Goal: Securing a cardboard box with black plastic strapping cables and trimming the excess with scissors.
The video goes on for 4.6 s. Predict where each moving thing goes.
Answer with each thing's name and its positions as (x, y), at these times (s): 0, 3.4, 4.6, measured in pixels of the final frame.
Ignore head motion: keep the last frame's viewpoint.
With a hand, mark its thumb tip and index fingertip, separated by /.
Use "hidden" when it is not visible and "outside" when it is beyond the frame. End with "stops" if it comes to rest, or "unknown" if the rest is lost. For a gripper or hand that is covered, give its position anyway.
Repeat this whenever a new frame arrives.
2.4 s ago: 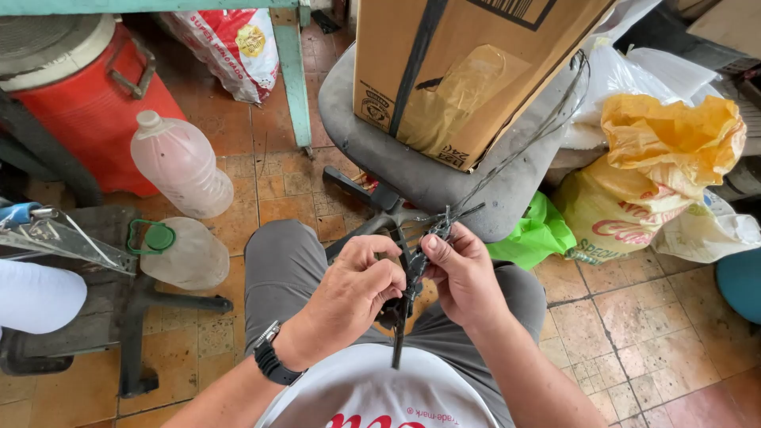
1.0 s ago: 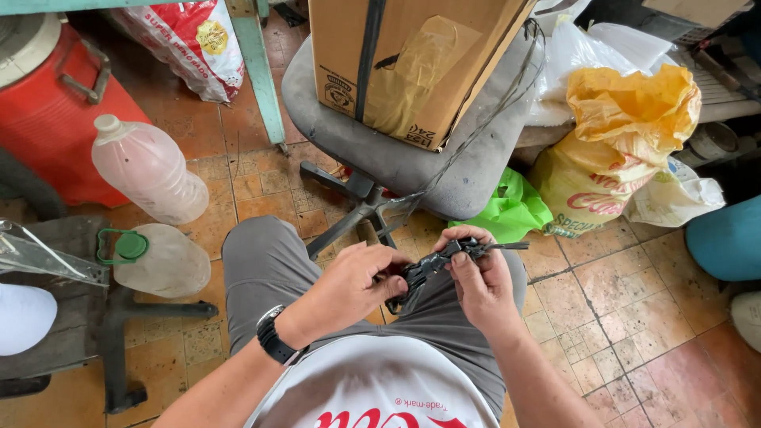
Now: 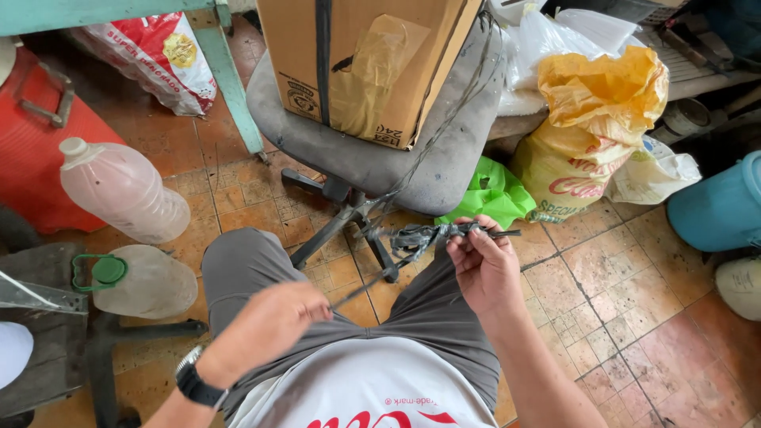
black plastic strapping: (419, 239) (353, 286) (337, 248)
left hand: (322, 312)/(330, 319) (43, 268)/(42, 271) (253, 214)/(276, 190)
right hand: (471, 231)/(478, 223) (516, 286)/(511, 287) (350, 244)/(345, 246)

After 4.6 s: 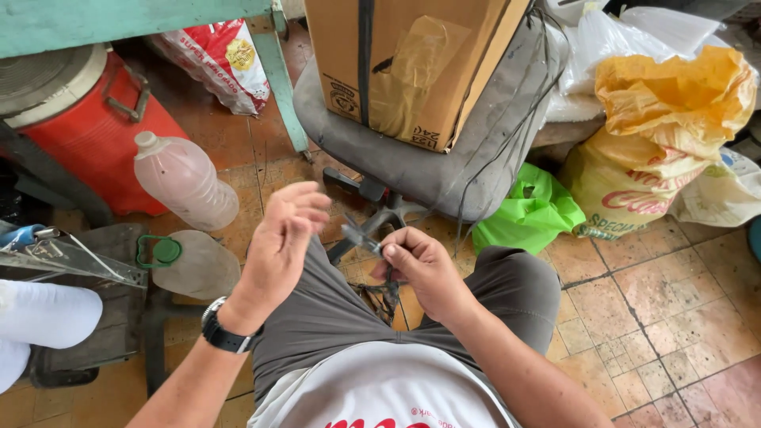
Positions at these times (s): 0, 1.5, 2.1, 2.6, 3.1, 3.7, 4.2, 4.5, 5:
black plastic strapping: (373, 250) (276, 231) (277, 236) (297, 237) (299, 246) (248, 210) (210, 238) (244, 258) (301, 266)
left hand: (296, 211)/(319, 189) (170, 182)/(194, 199) (133, 190)/(150, 191) (109, 181)/(125, 186) (128, 198)/(147, 199) (208, 193)/(230, 198) (235, 209)/(257, 219) (279, 231)/(299, 240) (314, 241)/(345, 222)
right hand: (387, 248)/(382, 248) (341, 290)/(333, 296) (402, 279)/(400, 288) (459, 279)/(447, 296) (467, 296)/(434, 283) (394, 351)/(381, 301) unknown

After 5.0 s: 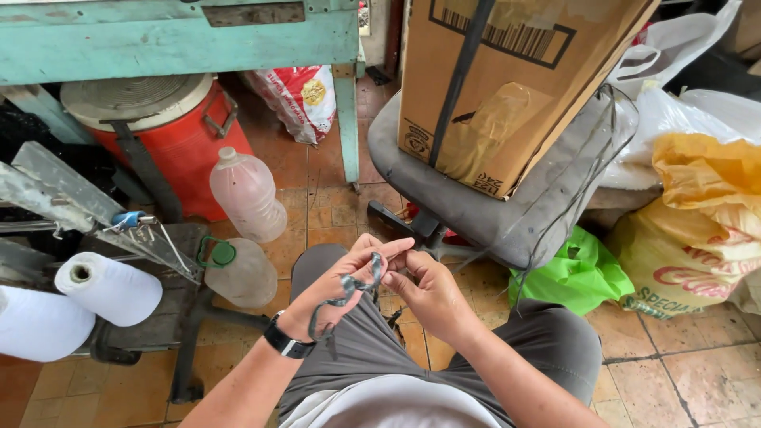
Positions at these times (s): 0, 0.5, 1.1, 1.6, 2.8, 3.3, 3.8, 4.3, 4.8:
black plastic strapping: (363, 283) (360, 258) (365, 261) (362, 239) (418, 284) (429, 302) (417, 335) (428, 328) (443, 309)
left hand: (382, 261)/(408, 249) (335, 217)/(353, 224) (344, 217)/(356, 221) (369, 234)/(374, 234) (356, 226)/(359, 237) (255, 163)/(244, 160) (233, 177)/(220, 176) (408, 314)/(412, 288) (415, 308)/(403, 313)
right hand: (384, 276)/(379, 276) (403, 298)/(408, 308) (415, 331)/(421, 341) (413, 310)/(409, 300) (531, 268)/(520, 274) unknown

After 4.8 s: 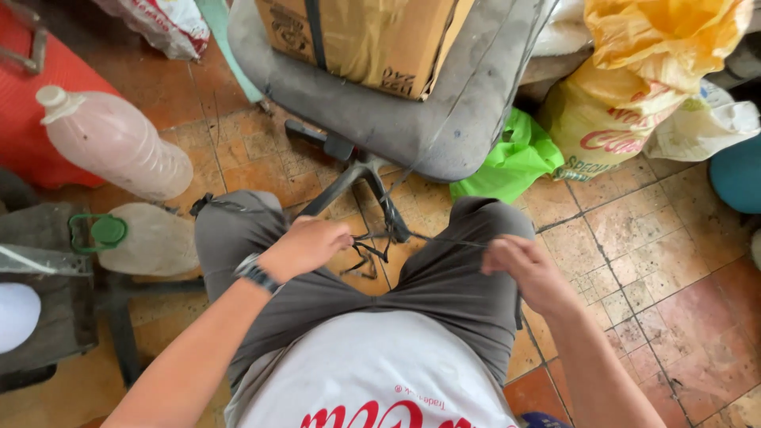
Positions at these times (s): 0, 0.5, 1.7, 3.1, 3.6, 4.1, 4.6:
black plastic strapping: (378, 238) (418, 248) (478, 284) (308, 241) stops
black-handled scissors: hidden hidden hidden outside outside outside (471, 199)
left hand: (350, 242)/(339, 249) (315, 186)/(313, 223) (323, 247)/(304, 279) outside outside outside (417, 214)/(427, 230)
right hand: (498, 240)/(489, 262) (573, 217)/(570, 260) (655, 199)/(654, 237) unknown

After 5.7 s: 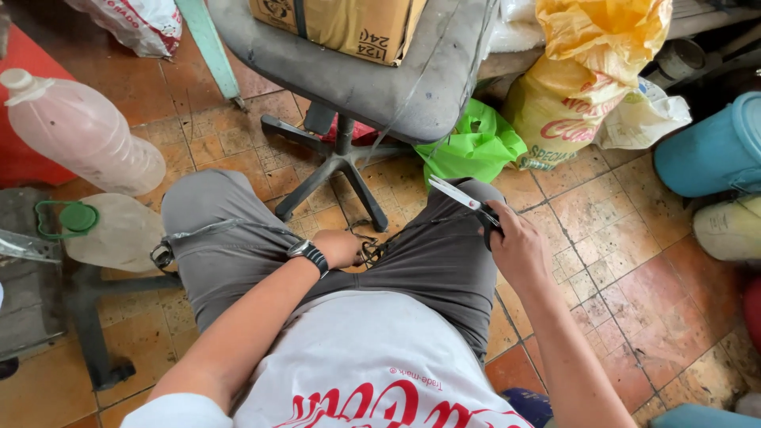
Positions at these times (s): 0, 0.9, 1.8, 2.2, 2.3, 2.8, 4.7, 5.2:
black plastic strapping: (369, 250) (396, 211) (400, 192) (400, 196) (391, 200) (372, 208) stops
cut length of black strapping: hidden hidden hidden hidden hidden (299, 159) outside outside
black-handled scissors: (478, 209) (528, 229) (434, 210) (431, 212) (438, 219) (441, 236) hidden hidden
left hand: (362, 258)/(346, 260) (366, 187)/(367, 202) (394, 195)/(388, 216) (379, 209)/(373, 229) (371, 206)/(366, 228) (294, 185)/(308, 203) outside outside
right hand: (496, 232)/(490, 201) (520, 251)/(533, 230) (459, 226)/(426, 228) (452, 234)/(425, 232) (454, 239)/(433, 234) (443, 269)/(429, 228) unknown

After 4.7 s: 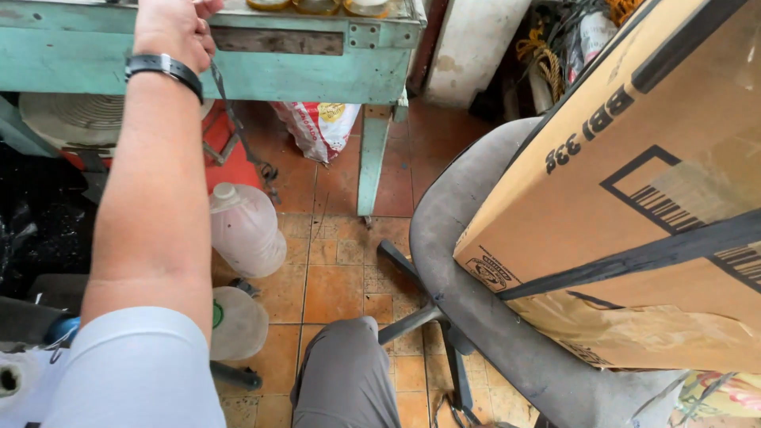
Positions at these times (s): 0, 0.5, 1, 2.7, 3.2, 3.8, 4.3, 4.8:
black plastic strapping: (461, 413) (461, 413) outside hidden hidden (499, 386) outside (554, 374)
cut length of black strapping: (232, 119) (247, 191) (265, 273) (171, 48) (128, 89) (272, 232) stops
left hand: outside/(194, 2) (254, 133)/(257, 142) (298, 299)/(309, 312) outside outside outside outside (730, 408)/(713, 329)

